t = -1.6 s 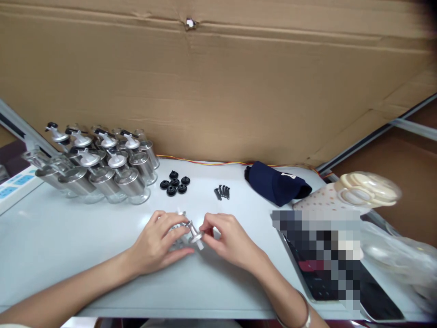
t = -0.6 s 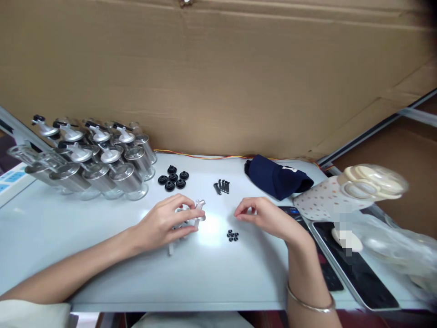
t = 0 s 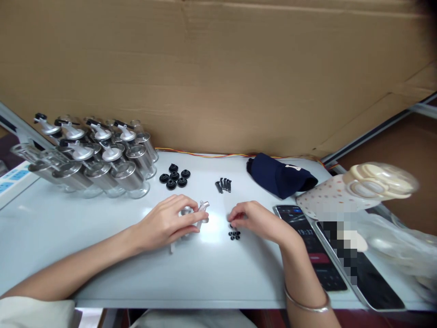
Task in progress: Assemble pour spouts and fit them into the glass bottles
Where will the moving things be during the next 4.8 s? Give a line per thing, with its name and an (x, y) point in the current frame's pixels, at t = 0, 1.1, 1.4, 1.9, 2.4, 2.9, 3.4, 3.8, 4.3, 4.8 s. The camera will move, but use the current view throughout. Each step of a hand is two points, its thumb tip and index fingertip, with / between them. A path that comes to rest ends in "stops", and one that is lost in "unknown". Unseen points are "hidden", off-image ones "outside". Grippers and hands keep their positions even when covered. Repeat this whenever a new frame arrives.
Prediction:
silver pour spout: (202, 212) (205, 215) (206, 215) (209, 216) (209, 216) (204, 213) (213, 198) (217, 195) (217, 201) (214, 207)
small black spout tip: (231, 226) (214, 208) (214, 207) (219, 213) (217, 213) (209, 204) (225, 193) (231, 192) (233, 199) (230, 205)
black ribbed stopper: (182, 182) (182, 182) (182, 182) (182, 182) (182, 182) (182, 182) (182, 182) (187, 186) (197, 201) (200, 208)
left hand: (197, 225)/(206, 217) (198, 228)/(209, 221) (196, 225)/(211, 221) (196, 229)/(215, 224) (196, 229)/(213, 224) (198, 232)/(206, 212) (179, 185)/(184, 180) (181, 184)/(181, 187) (192, 198)/(189, 202) (197, 216)/(192, 203)
right hand: (234, 225)/(229, 227) (212, 210)/(215, 208) (211, 212)/(215, 212) (220, 212)/(202, 209) (220, 209)/(206, 209) (201, 222)/(204, 213) (212, 205)/(216, 198) (216, 203)/(222, 195) (216, 211)/(221, 198) (211, 219)/(217, 206)

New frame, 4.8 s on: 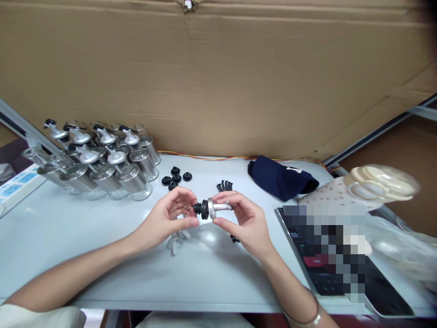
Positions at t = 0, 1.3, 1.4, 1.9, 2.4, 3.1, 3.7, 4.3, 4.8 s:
silver pour spout: (215, 209) (203, 205) (204, 208) (205, 208) (204, 214) (199, 219) (199, 222) (198, 226) (200, 215)
black ribbed stopper: (201, 210) (195, 208) (198, 210) (204, 214) (203, 221) (199, 225) (198, 229) (197, 232) (200, 222)
left hand: (199, 217)/(193, 205) (197, 217)/(190, 212) (198, 217)/(191, 212) (199, 219)/(199, 204) (202, 223)/(202, 211) (196, 231)/(200, 219) (193, 238)/(193, 230) (192, 241)/(191, 231) (195, 230)/(201, 215)
right hand: (212, 220)/(218, 208) (210, 212)/(210, 203) (206, 217)/(206, 205) (209, 216)/(202, 210) (206, 226)/(199, 216) (199, 232)/(196, 221) (204, 242)/(195, 225) (204, 243)/(194, 230) (204, 232)/(200, 215)

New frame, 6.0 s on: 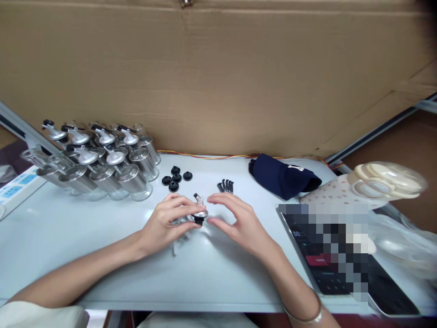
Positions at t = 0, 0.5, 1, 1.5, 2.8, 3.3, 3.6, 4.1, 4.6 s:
small black spout tip: (196, 196) (199, 199) (199, 196) (205, 205) hidden hidden hidden hidden hidden
black spout lever: (221, 188) (220, 191) (220, 204) (212, 203) (209, 203) (207, 202) (206, 201) (206, 203) (202, 197)
left hand: (199, 225)/(207, 211) (202, 228)/(208, 215) (202, 228)/(205, 212) (200, 231)/(203, 193) (201, 232)/(205, 195) (202, 234)/(205, 194) (201, 234)/(203, 195) (202, 235)/(202, 196) (193, 219)/(206, 211)
right hand: (210, 217)/(206, 203) (219, 211)/(217, 202) (230, 208)/(221, 210) (216, 209)/(218, 205) (212, 212)/(211, 206) (211, 214)/(211, 209) (205, 227)/(207, 210) (203, 229)/(209, 216) (213, 216)/(208, 210)

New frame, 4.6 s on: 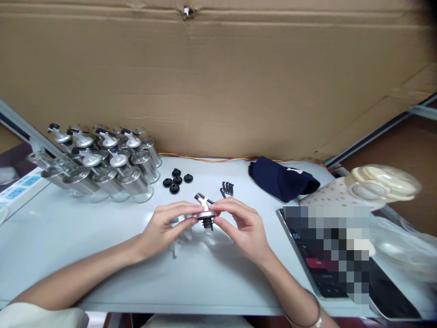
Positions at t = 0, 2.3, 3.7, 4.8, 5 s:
silver pour spout: (206, 211) (238, 195) (220, 219) stops
black ribbed stopper: (208, 222) hidden (214, 226) stops
black spout lever: (203, 199) (239, 183) (226, 202) (222, 204) (221, 202)
glass bottle with steel sleeve: (84, 182) hidden (208, 239) stops
right hand: (214, 218)/(209, 211) (235, 204)/(230, 198) (216, 235)/(213, 216) (217, 240)/(210, 220) (217, 239)/(209, 220)

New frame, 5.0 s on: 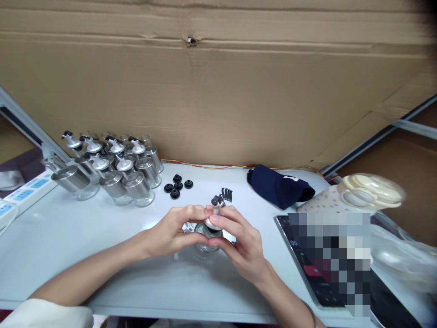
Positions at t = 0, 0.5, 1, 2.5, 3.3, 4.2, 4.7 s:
silver pour spout: (214, 217) (217, 224) (220, 228) hidden (74, 162) stops
black spout lever: (216, 200) (215, 215) (218, 220) hidden (63, 154) stops
glass bottle with steel sleeve: (206, 240) (207, 245) (212, 244) hidden (96, 185) stops
silver pour spout: (169, 218) (169, 218) (169, 218) (169, 218) (169, 218) (175, 221) (202, 211)
left hand: (208, 242)/(213, 222) (210, 237)/(216, 237) (210, 240)/(212, 236) unknown
right hand: (214, 238)/(207, 219) (217, 237)/(205, 230) (220, 241)/(210, 233) (231, 215)/(225, 211) (215, 215)/(208, 218) (215, 213)/(205, 216) (209, 220)/(207, 215)

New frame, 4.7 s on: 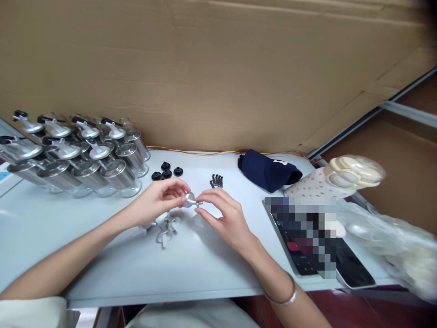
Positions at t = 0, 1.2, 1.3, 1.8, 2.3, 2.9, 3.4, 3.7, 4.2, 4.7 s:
silver pour spout: (190, 200) (191, 209) (191, 209) (191, 209) (193, 211) (192, 213) (191, 215) (191, 216) (197, 222) (189, 205)
small black spout tip: hidden (220, 228) (219, 228) (215, 214) (203, 203) (202, 205) (201, 209) (200, 211) (201, 220) (193, 195)
left hand: (188, 198)/(188, 195) (191, 207)/(188, 208) (190, 207)/(188, 207) (193, 206)/(190, 207) (198, 209)/(196, 213) (197, 210)/(195, 217) (196, 209)/(196, 216) (195, 212)/(196, 218) (198, 221)/(197, 228) (198, 204)/(187, 203)
right hand: (198, 208)/(196, 204) (230, 219)/(227, 225) (224, 225)/(221, 227) (218, 216)/(213, 218) (205, 205)/(203, 205) (206, 208)/(203, 212) (204, 211)/(202, 215) (201, 213)/(201, 216) (198, 223)/(199, 214) (216, 177)/(212, 181)

